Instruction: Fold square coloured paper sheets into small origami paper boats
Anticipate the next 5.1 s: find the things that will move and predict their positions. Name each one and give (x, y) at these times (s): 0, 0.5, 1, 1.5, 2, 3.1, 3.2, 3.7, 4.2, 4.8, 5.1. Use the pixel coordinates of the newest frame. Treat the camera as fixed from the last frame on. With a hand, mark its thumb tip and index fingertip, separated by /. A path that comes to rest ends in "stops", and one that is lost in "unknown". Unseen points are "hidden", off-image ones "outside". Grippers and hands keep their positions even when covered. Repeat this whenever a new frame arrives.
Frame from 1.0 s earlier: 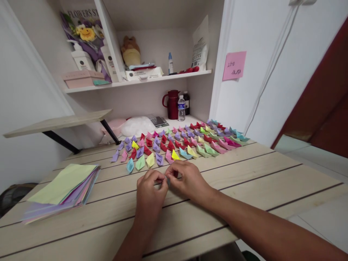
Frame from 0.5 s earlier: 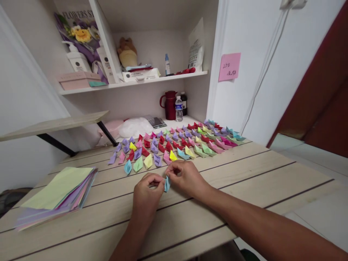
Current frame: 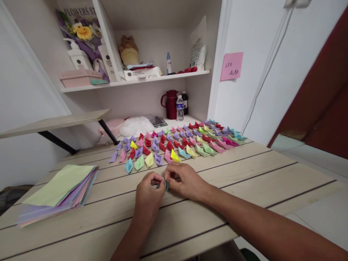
left hand: (164, 180)/(163, 182) (162, 182)/(163, 183) (163, 183)/(162, 185) (162, 189)/(162, 183) (158, 187)/(158, 188) (162, 187)/(164, 194) (163, 188)/(165, 195) (163, 192)/(165, 186) (164, 181)/(166, 183) (162, 184)/(162, 185) (161, 184)/(162, 183)

